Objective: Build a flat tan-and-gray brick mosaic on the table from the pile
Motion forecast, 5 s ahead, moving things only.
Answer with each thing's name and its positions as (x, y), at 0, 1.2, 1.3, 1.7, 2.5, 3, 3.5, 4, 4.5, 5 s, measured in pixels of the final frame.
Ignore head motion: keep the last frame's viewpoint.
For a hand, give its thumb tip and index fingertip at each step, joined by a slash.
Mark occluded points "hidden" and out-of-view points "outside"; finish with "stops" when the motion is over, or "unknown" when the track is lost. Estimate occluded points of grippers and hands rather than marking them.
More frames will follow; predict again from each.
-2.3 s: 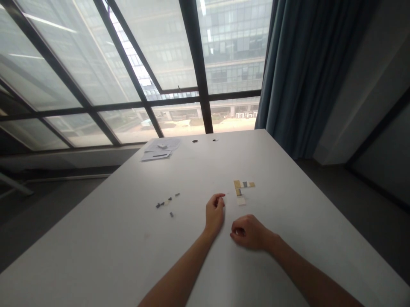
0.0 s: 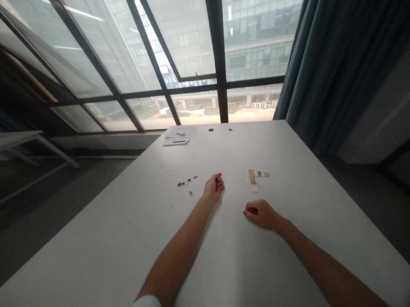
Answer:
dark gray brick: (179, 185) hidden hidden (218, 180) (246, 197) (251, 193) stops
left hand: (221, 175)/(220, 175) (180, 184)/(179, 183) (182, 180)/(180, 180) (218, 181)/(218, 180) (246, 195)/(243, 200) (248, 197)/(247, 189) (246, 199)/(246, 194) stops
right hand: (245, 213)/(250, 217) (246, 211)/(251, 217) (246, 211)/(250, 217) (246, 210)/(244, 210) (248, 199)/(245, 196) (250, 195)/(251, 193) stops

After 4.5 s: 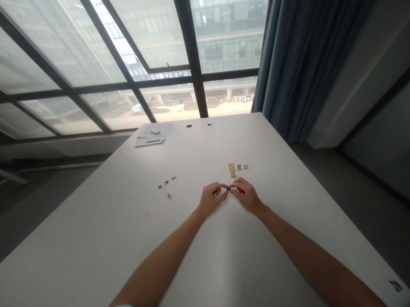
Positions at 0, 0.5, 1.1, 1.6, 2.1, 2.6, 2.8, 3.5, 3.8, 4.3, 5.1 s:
dark gray brick: (229, 188) (228, 188) (228, 187) (228, 188) (228, 187) (228, 188) (236, 179) (241, 171) stops
left hand: (227, 192)/(227, 189) (227, 192)/(227, 188) (226, 191)/(227, 188) (226, 191)/(226, 187) (226, 191)/(226, 187) (226, 191)/(227, 187) (224, 187)/(225, 185) stops
right hand: (231, 190)/(229, 188) (231, 190)/(228, 188) (231, 190)/(229, 187) (230, 189)/(229, 187) (230, 189)/(229, 187) (231, 191)/(231, 189) (239, 182)/(239, 180) (243, 173)/(242, 172) stops

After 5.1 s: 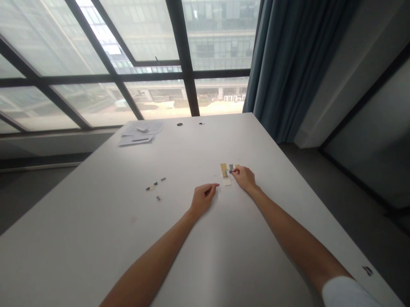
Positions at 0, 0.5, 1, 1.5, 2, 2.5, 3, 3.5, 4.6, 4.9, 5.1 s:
cream brick: (152, 188) (152, 188) (152, 188) (152, 188) (152, 188) (152, 188) (152, 188) (152, 188) (153, 191) (190, 182) (211, 188)
left hand: (215, 187)/(218, 187) (214, 187)/(218, 187) (214, 187)/(218, 188) (213, 187)/(218, 188) (213, 188)/(218, 189) (214, 188)/(218, 189) (213, 188)/(218, 189) (200, 182)/(200, 180) (153, 189)/(151, 187) (188, 181)/(189, 177) (210, 191)/(214, 185)
right hand: (233, 173)/(233, 173) (235, 171)/(235, 173) (232, 177)/(231, 185) (220, 199)/(228, 207) (219, 202)/(224, 209) (219, 201)/(224, 209) (219, 201)/(225, 209) (219, 201)/(227, 208) (219, 201)/(227, 208) (219, 200)/(226, 208) (222, 194)/(221, 193)

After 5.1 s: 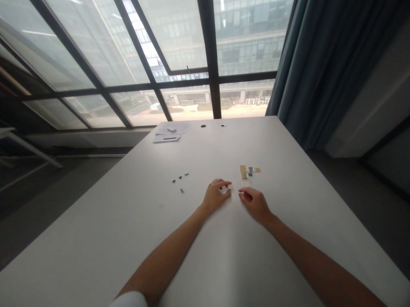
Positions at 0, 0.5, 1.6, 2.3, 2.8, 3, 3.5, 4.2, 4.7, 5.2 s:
cream brick: (231, 187) (237, 194) stops
left hand: (229, 190)/(233, 184) (234, 197)/(238, 193) (233, 196)/(234, 193) stops

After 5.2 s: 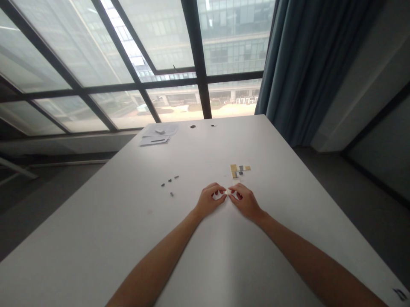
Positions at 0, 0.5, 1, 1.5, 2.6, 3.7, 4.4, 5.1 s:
cream brick: (227, 192) (228, 192) (228, 192) (228, 192) (228, 192) (228, 191) (250, 172) (247, 173)
right hand: (231, 195)/(228, 191) (231, 195)/(228, 191) (230, 195)/(228, 192) (230, 195)/(228, 192) (230, 195)/(228, 192) (231, 194)/(228, 190) (252, 173)/(251, 170) (249, 175)/(250, 172)

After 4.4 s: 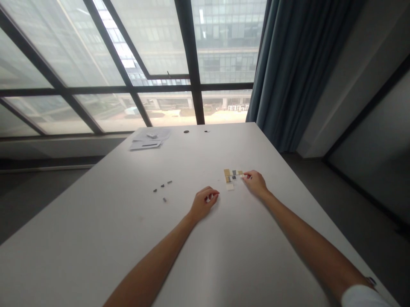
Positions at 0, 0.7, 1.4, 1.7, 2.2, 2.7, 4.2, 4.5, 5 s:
right hand: (244, 178)/(244, 175) (242, 180)/(242, 177) (242, 178)/(243, 178) (242, 178)/(243, 178) (241, 178)/(243, 178) (249, 166)/(248, 170) (214, 199)/(218, 205) stops

